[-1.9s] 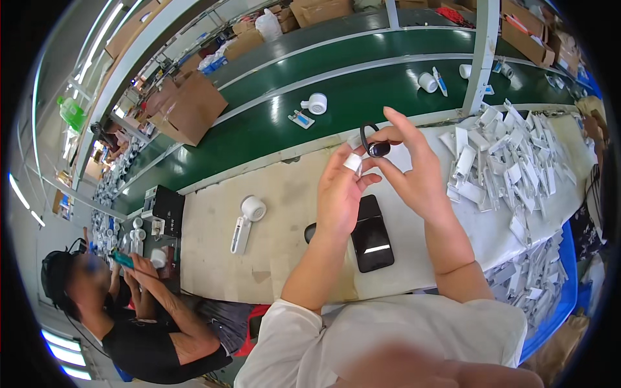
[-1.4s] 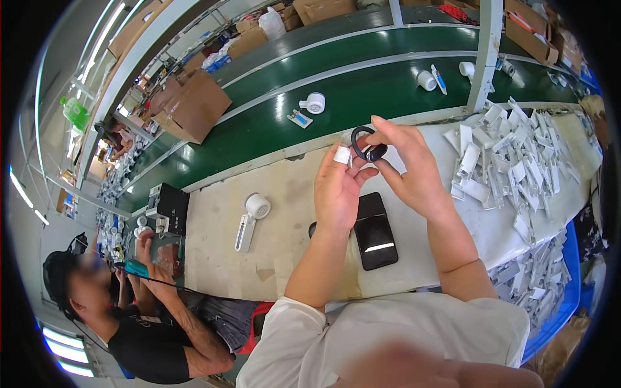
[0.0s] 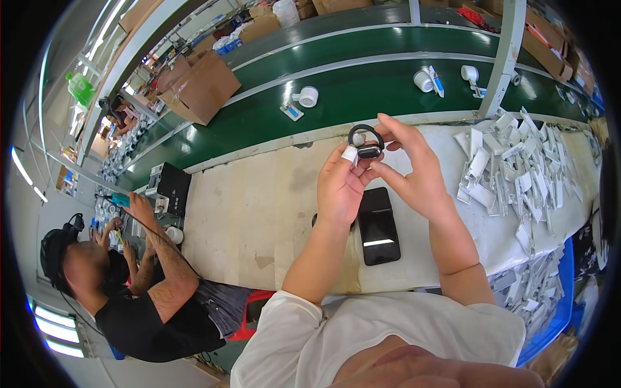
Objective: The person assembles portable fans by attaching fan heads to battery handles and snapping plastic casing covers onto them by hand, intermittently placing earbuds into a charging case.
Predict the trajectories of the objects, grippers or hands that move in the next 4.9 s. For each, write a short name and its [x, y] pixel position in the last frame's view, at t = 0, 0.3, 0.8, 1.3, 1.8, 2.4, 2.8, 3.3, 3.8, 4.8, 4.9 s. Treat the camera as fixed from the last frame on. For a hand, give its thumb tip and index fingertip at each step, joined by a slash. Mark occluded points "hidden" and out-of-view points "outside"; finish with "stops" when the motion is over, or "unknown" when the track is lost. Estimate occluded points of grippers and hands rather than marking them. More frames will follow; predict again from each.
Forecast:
black ear-hook earbud: [367, 145] [362, 152] [358, 162] [339, 164] [333, 187] [328, 206] stops
white handheld fan: [301, 103] [301, 103] [301, 103] [301, 103] [301, 103] [238, 141] [275, 186] [286, 194] [296, 194] [303, 198] [302, 193]
left hand: [346, 150]/[362, 138] [343, 154]/[355, 144] [344, 154]/[358, 149] [331, 165]/[337, 154] [341, 202]/[344, 193] [276, 185]/[292, 176] [290, 181]/[318, 185] [299, 185]/[314, 180] [322, 194]/[325, 187] [330, 209]/[333, 204] [329, 207]/[334, 203]
right hand: [378, 166]/[380, 119] [374, 170]/[372, 127] [367, 180]/[360, 138] [367, 176]/[358, 141] [296, 123]/[289, 109] [299, 137]/[274, 114] [335, 161]/[298, 145] [362, 169]/[322, 161] [353, 173]/[322, 176] [333, 193]/[318, 180] [331, 187]/[319, 174]

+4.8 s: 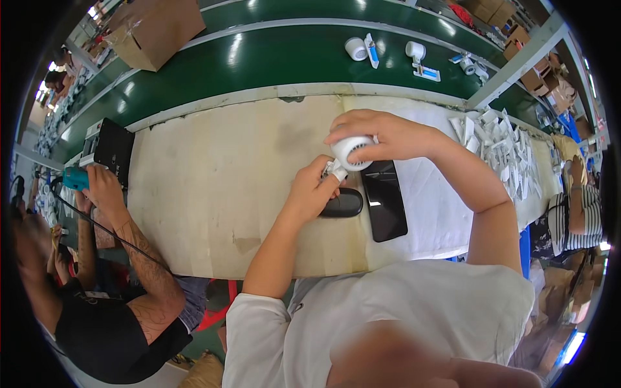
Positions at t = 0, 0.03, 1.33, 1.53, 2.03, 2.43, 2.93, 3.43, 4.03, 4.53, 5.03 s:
white handheld fan: [344, 163] [344, 158] [290, 138] [287, 141] [270, 148] [245, 152] [184, 163] [188, 175] stops
white handheld fan: [363, 49] [363, 49] [363, 49] [363, 49] [363, 49] [363, 49] [317, 42] [281, 131] [329, 178] [338, 160] [360, 161]
white plastic handle cover: hidden hidden [343, 145] [315, 146] [300, 153] [276, 163] hidden hidden hidden hidden hidden
left hand: [340, 175]/[339, 169] [339, 172]/[341, 168] [290, 141]/[293, 132] [288, 144]/[290, 133] [271, 145]/[269, 131] [246, 152]/[238, 135] [199, 167]/[178, 163] [265, 133]/[284, 126] [298, 153]/[323, 146] [330, 162]/[330, 152] [337, 179]/[333, 172]
right hand: [358, 157]/[335, 139] [356, 150]/[335, 132] [344, 156]/[339, 126] [312, 161]/[306, 124] [317, 150]/[319, 147] [290, 174]/[307, 160] [327, 52]/[338, 33] [312, 145]/[292, 131] [347, 185]/[343, 131] [378, 138]/[367, 123] [364, 158]/[340, 134]

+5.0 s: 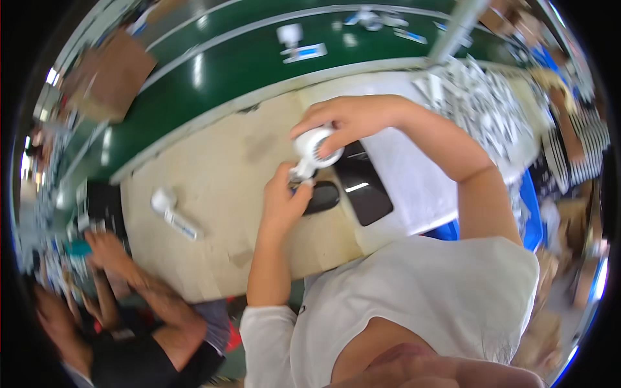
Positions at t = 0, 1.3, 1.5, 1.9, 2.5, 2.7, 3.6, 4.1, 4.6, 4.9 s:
white handheld fan: [310, 163] [265, 154] [254, 158] [253, 159] [223, 176] [221, 181] [183, 195] stops
white handheld fan: [298, 44] [298, 44] [298, 44] [298, 44] [298, 44] [298, 44] [229, 111] [296, 192] [330, 164] [327, 160]
white plastic handle cover: hidden [315, 158] [280, 164] [271, 161] [254, 173] [251, 179] hidden hidden hidden hidden
left hand: [306, 181]/[302, 174] [264, 159]/[266, 147] [257, 161]/[257, 149] [260, 160]/[257, 150] [229, 173]/[221, 160] [221, 180]/[213, 167] [217, 162]/[226, 153] [270, 164]/[296, 161] [301, 156]/[316, 148] [319, 165]/[317, 154]
right hand: [322, 155]/[294, 138] [323, 169]/[308, 130] [291, 165]/[273, 130] [277, 167]/[264, 128] [278, 174]/[274, 148] [265, 180]/[276, 174] [247, 114]/[243, 81] [329, 184]/[302, 131] [358, 150]/[351, 122] [367, 133]/[348, 123]

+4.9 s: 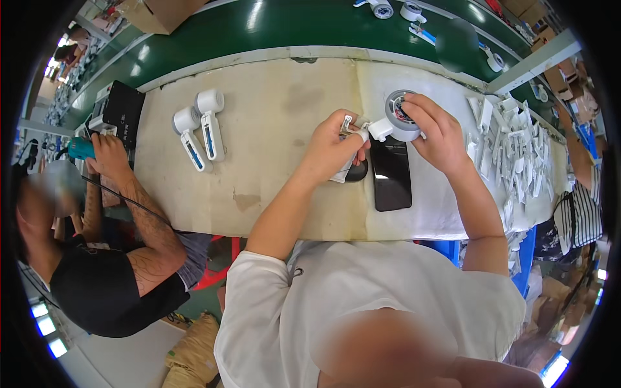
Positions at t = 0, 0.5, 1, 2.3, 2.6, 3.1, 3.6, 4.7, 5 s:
white handheld fan: [376, 131] [383, 145] [347, 122] [305, 114] [289, 110] [229, 117] [220, 122] stops
white handheld fan: [416, 22] [416, 22] [416, 22] [416, 22] [416, 22] [375, 12] [300, 78] [387, 152] [385, 152]
white plastic handle cover: hidden [492, 110] [485, 115] [356, 122] [340, 113] hidden hidden hidden hidden
left hand: [361, 135]/[363, 125] [365, 163]/[361, 149] [338, 123]/[349, 116] [310, 113]/[307, 97] [294, 112]/[286, 94] [231, 123]/[216, 113] [295, 95]/[310, 86] [365, 145]/[370, 140] [369, 150]/[370, 141]
right hand: [416, 124]/[406, 106] [399, 151]/[376, 119] [483, 121]/[475, 102] [350, 135]/[355, 132] [332, 145]/[347, 139] [383, 32]/[392, 24] [334, 104]/[333, 81] [427, 134]/[415, 122] [425, 137]/[413, 124]

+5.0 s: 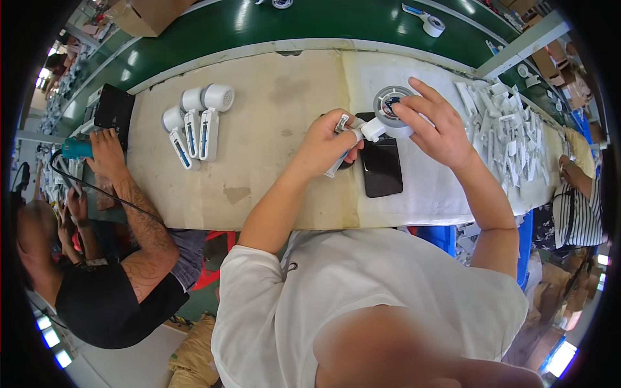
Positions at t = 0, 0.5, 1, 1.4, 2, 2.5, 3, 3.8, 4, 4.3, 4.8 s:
white handheld fan: [369, 130] [390, 151] [342, 114] [330, 100] [300, 100] [264, 107] [219, 122] [210, 120] stops
white handheld fan: [279, 3] [279, 3] [279, 3] [279, 3] [279, 3] [279, 3] [226, 6] [340, 97] [400, 109] [410, 134] [393, 123]
white plastic handle cover: hidden [480, 136] [459, 130] [379, 125] [336, 111] hidden hidden hidden hidden hidden hidden
left hand: [356, 135]/[357, 127] [372, 160]/[371, 157] [333, 109]/[345, 105] [328, 105]/[334, 96] [303, 101]/[301, 85] [259, 119]/[252, 106] [226, 134]/[209, 116] [321, 107]/[333, 87] [374, 142]/[351, 95] [354, 107]/[360, 101] [363, 128]/[364, 119]
right hand: [412, 119]/[397, 105] [399, 148]/[380, 121] [459, 140]/[467, 121] [366, 137]/[374, 94] [347, 123]/[348, 121] [317, 88]/[310, 79] [235, 15]/outside [386, 106]/[358, 70] [402, 120]/[386, 81] [439, 105]/[396, 104] [413, 119]/[423, 98]

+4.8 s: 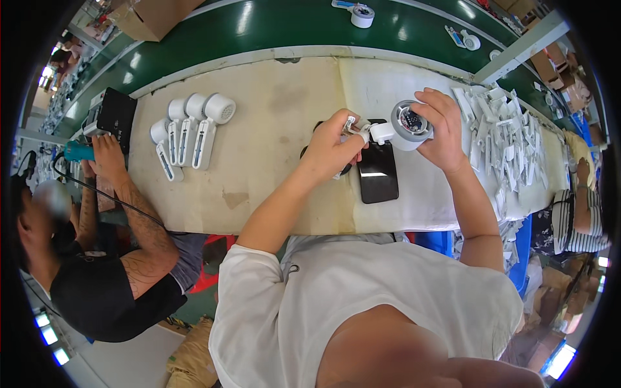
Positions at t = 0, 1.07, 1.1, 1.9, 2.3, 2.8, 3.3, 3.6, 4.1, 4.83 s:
white handheld fan: [379, 133] [332, 127] [333, 128] [300, 99] [315, 109] [293, 113] [229, 126] [226, 121] [222, 126] [222, 126]
white handheld fan: [356, 13] [356, 13] [356, 13] [356, 13] [356, 13] [356, 13] [298, 7] [294, 9] [317, 101] [378, 128]
white plastic handle cover: hidden [471, 146] [471, 144] [362, 150] [344, 118] [325, 134] hidden hidden hidden hidden
left hand: [357, 136]/[359, 127] [340, 128]/[350, 117] [340, 128]/[350, 117] [304, 106]/[311, 93] [322, 114]/[321, 98] [301, 115]/[298, 97] [229, 138]/[217, 128] [219, 127]/[206, 114] [283, 100]/[312, 94] [359, 135]/[361, 129]
right hand: [408, 126]/[416, 105] [465, 154]/[474, 149] [466, 155]/[474, 147] [356, 164]/[362, 114] [345, 135]/[348, 98] [330, 151]/[348, 144] [301, 32]/[298, 10] [311, 29]/[293, 11] [374, 111]/[345, 108] [410, 138]/[400, 118]

